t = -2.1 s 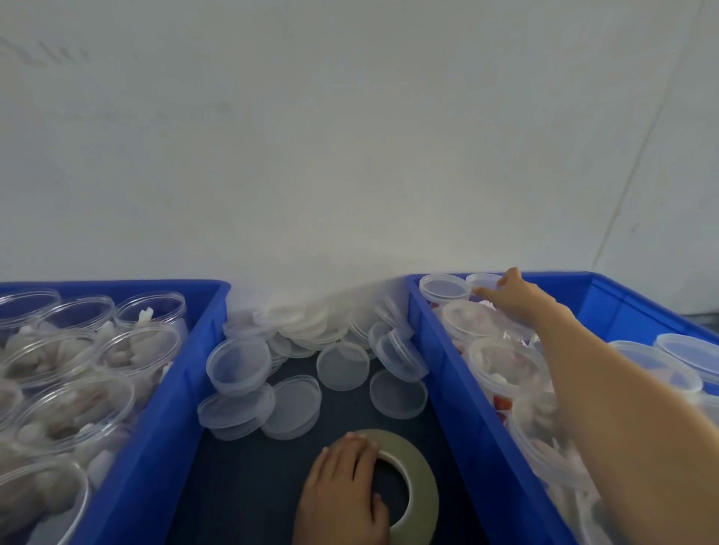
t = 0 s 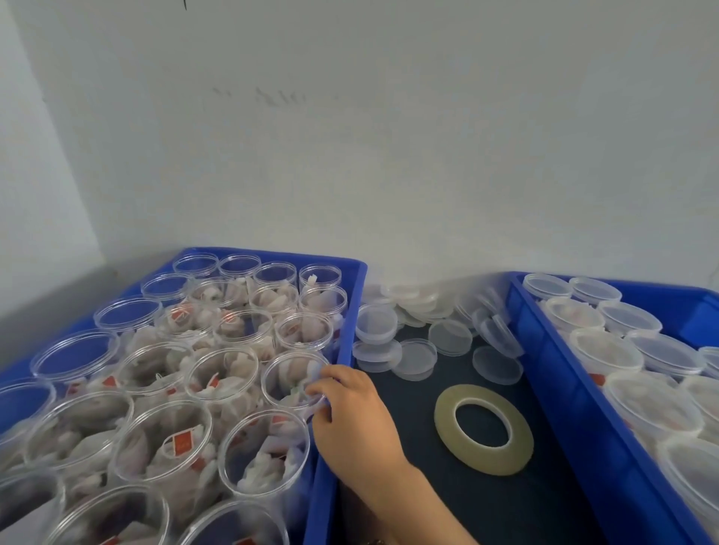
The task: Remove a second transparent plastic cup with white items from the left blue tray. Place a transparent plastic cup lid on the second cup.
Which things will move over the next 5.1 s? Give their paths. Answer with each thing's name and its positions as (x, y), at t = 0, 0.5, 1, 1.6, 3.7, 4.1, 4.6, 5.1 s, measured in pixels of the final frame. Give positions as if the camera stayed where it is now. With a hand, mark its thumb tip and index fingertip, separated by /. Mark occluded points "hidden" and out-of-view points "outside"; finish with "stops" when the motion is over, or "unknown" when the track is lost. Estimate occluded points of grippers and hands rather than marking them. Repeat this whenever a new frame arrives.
clear plastic cup with tea bags: hidden hidden (404, 359) (410, 419) (409, 429) stops
translucent round plastic lid: (376, 351) (376, 351) (376, 351) (376, 351) (406, 393) (407, 400) (419, 382) (407, 398)

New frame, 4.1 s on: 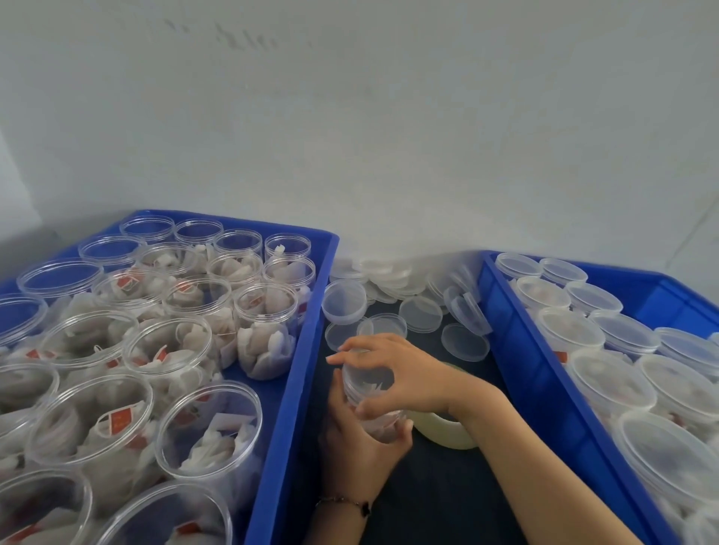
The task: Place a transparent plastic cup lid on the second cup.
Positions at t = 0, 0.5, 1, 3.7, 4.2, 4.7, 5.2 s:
translucent round plastic lid: (372, 375) (384, 356) (372, 373) hidden hidden hidden hidden
left hand: (420, 444)/(350, 374) (414, 436)/(349, 366) (408, 432)/(340, 368) unknown
right hand: (354, 410)/(322, 358) (354, 388)/(339, 333) (345, 395)/(327, 357) unknown

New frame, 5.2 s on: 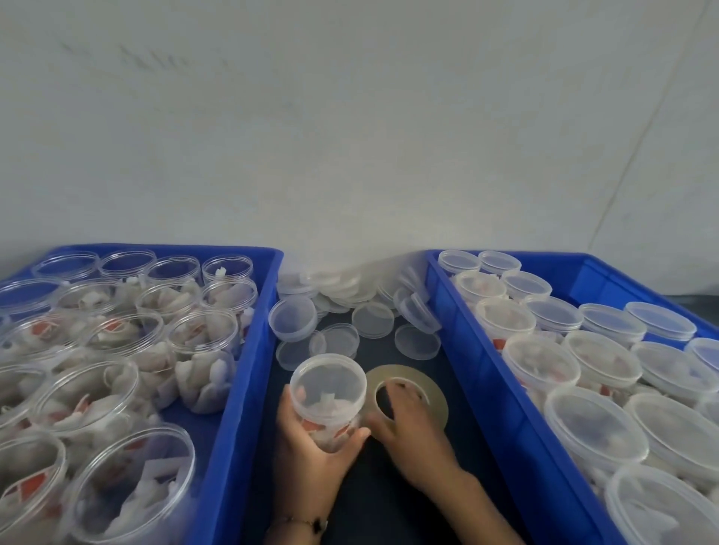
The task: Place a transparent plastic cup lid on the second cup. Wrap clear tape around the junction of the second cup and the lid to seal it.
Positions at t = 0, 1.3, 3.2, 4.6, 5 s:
roll of clear yellowish tape: hidden (424, 431) (415, 449) (427, 448) (435, 429)

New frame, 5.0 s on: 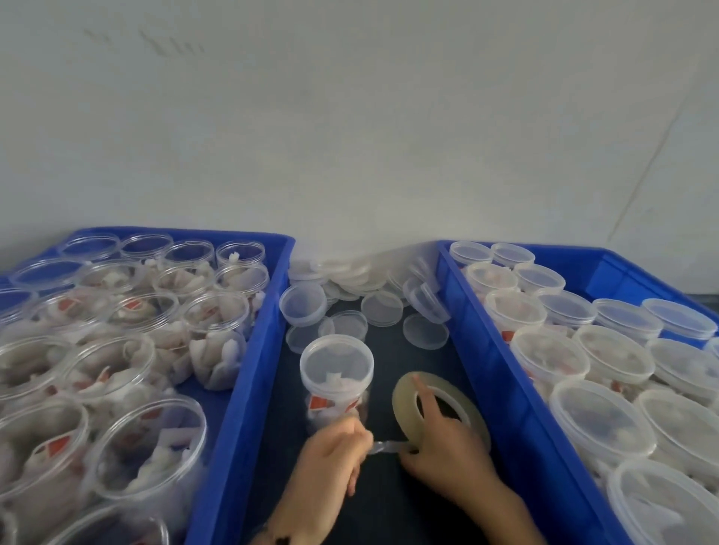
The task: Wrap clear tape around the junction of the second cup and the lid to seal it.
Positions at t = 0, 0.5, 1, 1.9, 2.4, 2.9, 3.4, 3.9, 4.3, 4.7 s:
clear plastic cup with tea bags: (336, 391) (336, 391) (336, 391) (336, 391) (339, 387) (349, 452) (358, 450) (360, 443) (362, 422) (357, 419)
translucent round plastic lid: (337, 363) (337, 363) (337, 363) (337, 363) (338, 362) (343, 387) (355, 383) (371, 382) (372, 371) (359, 373)
roll of clear yellowish tape: (439, 416) (436, 412) (435, 370) (427, 369) (427, 364) (400, 369) (382, 364) (386, 365) (389, 365) (392, 365)
left hand: (365, 427)/(361, 460) (350, 425)/(343, 443) (303, 410)/(306, 416) (316, 386)/(311, 388) (379, 394)/(301, 334) (348, 396)/(337, 363) (354, 411)/(344, 370) (342, 387)/(357, 372) (327, 349)/(333, 336) (400, 410)/(343, 353)
right hand: (396, 453)/(411, 367) (398, 450)/(414, 430) (405, 386)/(422, 391) (401, 382)/(412, 378) (401, 373)/(414, 375) (412, 369)/(409, 373) (383, 375)/(388, 374) (389, 376)/(396, 380) (405, 376)/(407, 381) (397, 384)/(402, 379)

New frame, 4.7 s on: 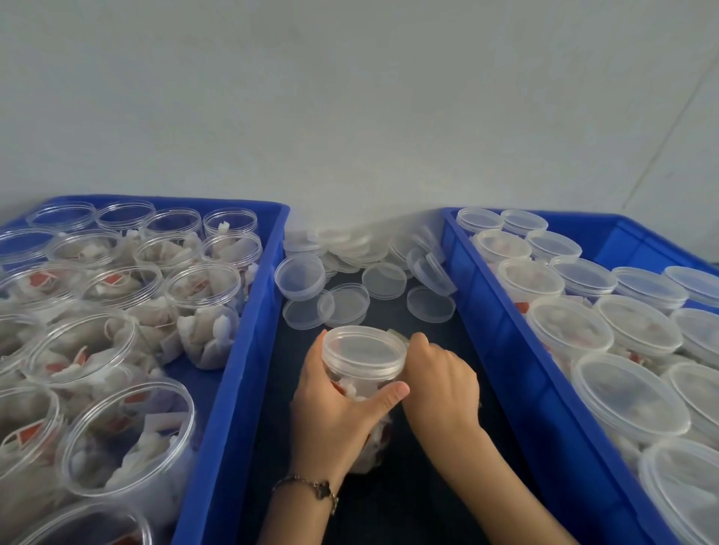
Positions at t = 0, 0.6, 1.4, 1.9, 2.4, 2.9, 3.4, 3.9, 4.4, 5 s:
clear plastic cup with tea bags: (363, 399) (335, 404) (368, 429) (389, 431) (374, 386) (351, 425) (350, 421) (366, 433) (355, 390) (358, 403)
translucent round plastic lid: (364, 349) (322, 343) (362, 352) (402, 368) (373, 359) (342, 357) (343, 354) (365, 369) (358, 350) (359, 355)
roll of clear yellowish tape: (399, 340) (408, 352) (411, 330) (402, 341) (399, 338) (417, 354) (427, 328) (406, 355) (421, 342) (421, 343)
left hand: (411, 390)/(345, 328) (341, 357)/(329, 349) (341, 413)/(383, 383) (393, 406)/(382, 348) (427, 412)/(352, 316) (358, 374)/(325, 328) (370, 382)/(336, 323) (377, 404)/(359, 330) (416, 387)/(342, 281) (401, 354)/(371, 330)
right hand: (404, 359)/(410, 354) (399, 364)/(399, 335) (395, 341)/(406, 318) (396, 359)/(405, 340) (388, 356)/(400, 340) (396, 393)/(390, 312) (413, 360)/(411, 322) (410, 374)/(390, 340) (393, 370)/(398, 311) (398, 354)/(379, 310)

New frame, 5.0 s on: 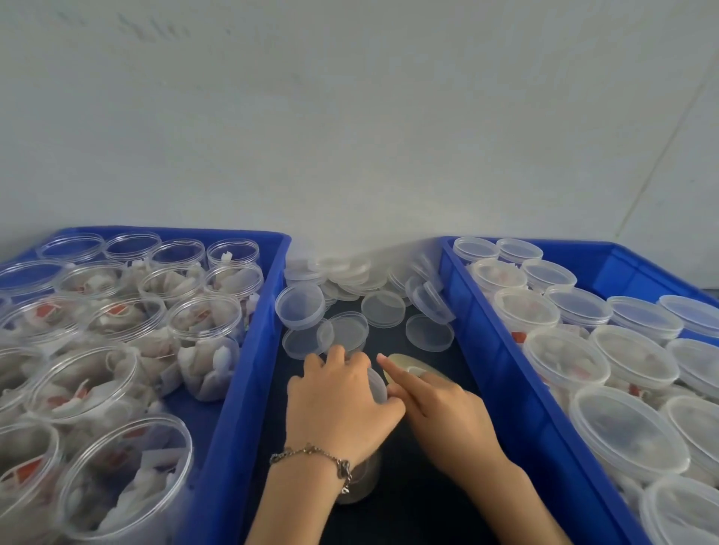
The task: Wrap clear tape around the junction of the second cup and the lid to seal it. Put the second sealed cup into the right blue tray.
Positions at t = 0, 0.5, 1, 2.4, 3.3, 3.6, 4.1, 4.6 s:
clear plastic cup with tea bags: (356, 438) (358, 437) (357, 427) (435, 303) (616, 272) (555, 284) stops
translucent round plastic lid: (357, 388) (360, 395) (362, 392) (437, 273) (620, 258) (556, 275) stops
roll of clear yellowish tape: (418, 375) (432, 383) (383, 365) (424, 410) stops
left hand: (399, 387)/(369, 361) (399, 382)/(370, 368) (407, 392)/(382, 372) (414, 263)/(357, 235) (587, 291)/(601, 269) (574, 295)/(563, 284) (408, 272)/(386, 259) (161, 381)/(171, 370)
right hand: (395, 388)/(377, 342) (388, 374)/(380, 334) (366, 351)/(361, 319) (402, 301)/(392, 258) (595, 280)/(601, 275) (590, 277)/(583, 278) (429, 245)/(434, 279) (179, 366)/(166, 394)

